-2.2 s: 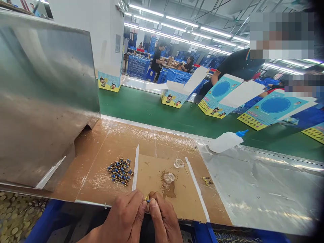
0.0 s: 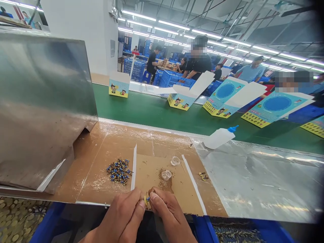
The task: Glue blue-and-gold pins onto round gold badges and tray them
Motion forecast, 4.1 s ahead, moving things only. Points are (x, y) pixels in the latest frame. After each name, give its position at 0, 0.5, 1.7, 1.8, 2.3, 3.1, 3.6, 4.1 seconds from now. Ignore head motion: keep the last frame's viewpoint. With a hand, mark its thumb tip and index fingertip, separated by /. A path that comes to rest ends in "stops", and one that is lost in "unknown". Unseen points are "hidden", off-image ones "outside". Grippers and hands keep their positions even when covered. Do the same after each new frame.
round gold badge: (142, 193) (140, 192) (134, 192) (137, 195) (139, 208) (137, 213) (141, 210) (151, 215)
blue-and-gold pin: (148, 199) (144, 191) (138, 190) (138, 191) (137, 202) (134, 209) (144, 207) (155, 209)
right hand: (150, 191)/(159, 212) (145, 186)/(155, 202) (151, 182)/(154, 206) (158, 180)/(155, 204) (142, 202)/(143, 219) (141, 211)/(146, 234) (144, 205)/(145, 220) (153, 213)/(152, 221)

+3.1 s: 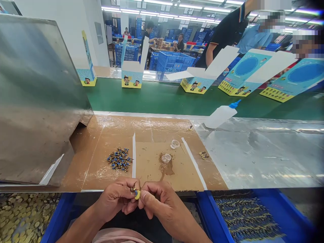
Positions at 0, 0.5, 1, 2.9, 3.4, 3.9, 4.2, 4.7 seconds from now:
round gold badge: (137, 195) (141, 192) (151, 195) hidden outside outside outside outside
blue-and-gold pin: (135, 192) (144, 188) (154, 189) hidden outside outside outside outside
left hand: (136, 194)/(134, 199) (139, 188)/(137, 201) (147, 193)/(148, 207) unknown
right hand: (140, 193)/(146, 212) (143, 187)/(145, 200) (152, 193)/(153, 200) unknown

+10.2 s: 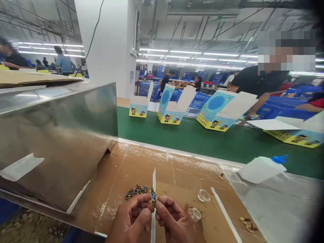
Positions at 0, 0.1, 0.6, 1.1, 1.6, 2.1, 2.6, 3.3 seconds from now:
blue-and-gold pin: (154, 200) (152, 201) (151, 200) (148, 213) (150, 219) (153, 213) (152, 214) (162, 222)
tangled clump of blue-and-gold pins: (153, 195) (152, 195) (150, 197) (146, 216) (129, 196) hidden hidden hidden
left hand: (148, 207)/(149, 199) (151, 209)/(152, 200) (156, 206)/(154, 202) (146, 198)/(143, 210) (134, 194)/(136, 187) (154, 222)/(153, 213) (153, 212)/(153, 217) (152, 225)/(151, 216)
right hand: (157, 201)/(156, 202) (157, 203)/(156, 205) (155, 206)/(157, 208) (148, 208)/(150, 214) (153, 217)/(153, 222) (157, 214)/(157, 219) (163, 219)/(156, 212) (159, 225)/(158, 227)

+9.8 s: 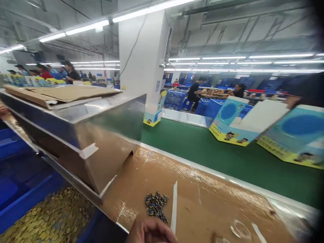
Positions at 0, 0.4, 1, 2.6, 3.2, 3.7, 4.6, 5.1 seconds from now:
blue-and-gold pin: hidden outside (185, 232) (195, 238) (197, 237) (196, 237) outside outside

